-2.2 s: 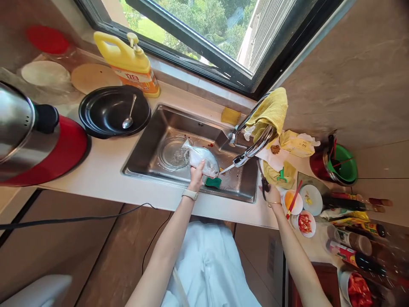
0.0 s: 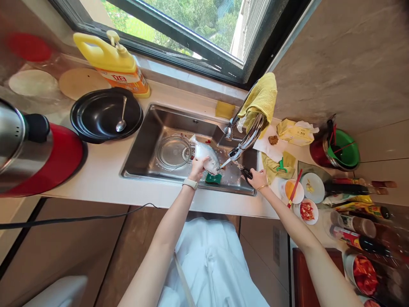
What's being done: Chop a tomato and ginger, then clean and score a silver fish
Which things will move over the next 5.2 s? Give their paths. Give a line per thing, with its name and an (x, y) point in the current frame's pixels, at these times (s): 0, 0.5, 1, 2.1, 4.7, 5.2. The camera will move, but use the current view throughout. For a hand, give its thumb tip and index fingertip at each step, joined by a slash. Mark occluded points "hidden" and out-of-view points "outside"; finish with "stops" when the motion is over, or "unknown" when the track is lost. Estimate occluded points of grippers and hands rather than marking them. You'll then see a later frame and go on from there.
silver fish: (207, 157) (211, 159) (215, 160) (204, 174) (216, 175) (211, 168)
black-handled kitchen scissors: (243, 170) (248, 177) (240, 178) (221, 168) (238, 173) (235, 170)
right hand: (244, 174)/(250, 176) (242, 177)/(248, 184) (236, 183)/(245, 188) (211, 172)/(211, 171) (242, 179)/(245, 175) (233, 176)/(241, 180)

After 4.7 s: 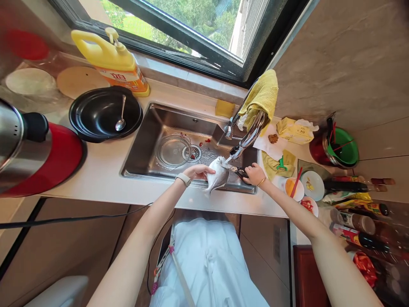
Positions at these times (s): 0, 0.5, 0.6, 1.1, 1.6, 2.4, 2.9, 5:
silver fish: (217, 173) (212, 167) (211, 165) (210, 160) (203, 151) (194, 160) (206, 160) (194, 163)
black-handled kitchen scissors: (238, 171) (236, 169) (235, 168) (243, 168) (227, 171) (227, 168) (253, 168) (270, 171)
right hand: (243, 177)/(246, 174) (233, 174)/(242, 178) (231, 171)/(238, 179) (236, 165)/(239, 175) (228, 168)/(225, 176) (227, 175)/(233, 176) (255, 177)/(261, 175) (235, 178)/(235, 164)

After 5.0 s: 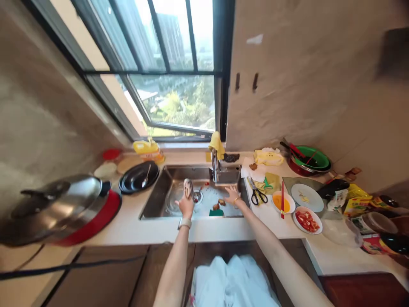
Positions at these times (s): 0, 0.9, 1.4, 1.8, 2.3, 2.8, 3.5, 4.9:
silver fish: (188, 188) (298, 274) outside outside outside outside outside outside
right hand: (224, 200)/(224, 190) (311, 301)/(324, 292) outside outside outside outside outside outside

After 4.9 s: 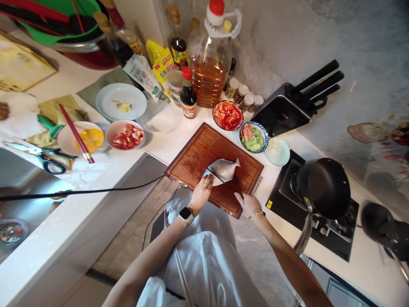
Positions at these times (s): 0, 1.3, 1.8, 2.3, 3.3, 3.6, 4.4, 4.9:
black cleaver: (222, 182) (228, 181) (230, 179) (229, 179) (224, 174) (232, 173) (227, 169) (227, 168)
left hand: (210, 185)/(214, 176) (210, 185)/(214, 176) (212, 185)/(217, 173) (212, 184)/(217, 173) (213, 184)/(217, 173) (213, 184)/(218, 171) stops
right hand: (236, 193)/(240, 200) (239, 190)/(239, 197) (241, 187)/(243, 194) (240, 188)/(245, 195) (233, 182)/(234, 188) (244, 184)/(245, 193) (233, 176)/(238, 184) (236, 177)/(239, 186)

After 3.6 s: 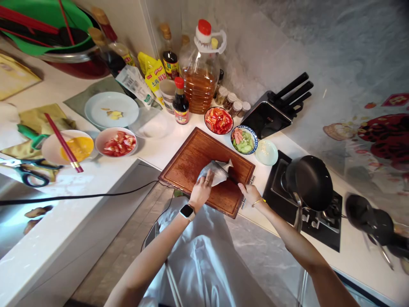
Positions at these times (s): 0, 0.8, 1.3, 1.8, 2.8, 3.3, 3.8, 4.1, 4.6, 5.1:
silver fish: (215, 173) (215, 171) (215, 171) (216, 171) (215, 170) (216, 172) (215, 165) (208, 167) stops
black cleaver: (226, 174) (222, 171) (221, 170) (233, 174) (225, 168) (243, 166) (242, 174) (234, 174) (212, 174) (210, 176)
left hand: (208, 186)/(213, 173) (209, 184)/(216, 171) (210, 183)/(215, 172) (209, 183)/(216, 172) (210, 182)/(216, 171) (209, 184)/(210, 170) (207, 174)/(208, 171) (200, 175)/(203, 180) (206, 187)/(206, 178) (198, 186)/(203, 178)
right hand: (239, 184)/(240, 193) (228, 177)/(233, 185) (230, 178)/(234, 187) (242, 180)/(245, 191) (237, 177)/(240, 187) (250, 179)/(242, 191) (248, 189)/(239, 199) (240, 187)/(234, 201) (223, 185)/(226, 195) (222, 184)/(226, 194)

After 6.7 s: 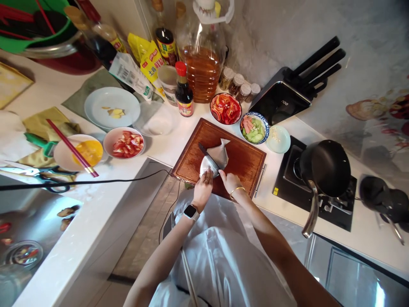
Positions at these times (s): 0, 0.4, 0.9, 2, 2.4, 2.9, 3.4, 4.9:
black cleaver: (219, 165) (223, 166) hidden (226, 161) (224, 159) (231, 156) (220, 147) (241, 164)
left hand: (208, 182)/(213, 172) (209, 181)/(214, 170) (212, 181)/(216, 170) (212, 180)/(217, 170) (213, 180)/(217, 170) (212, 180)/(217, 170) (212, 179)/(217, 169) (199, 173)/(200, 168)

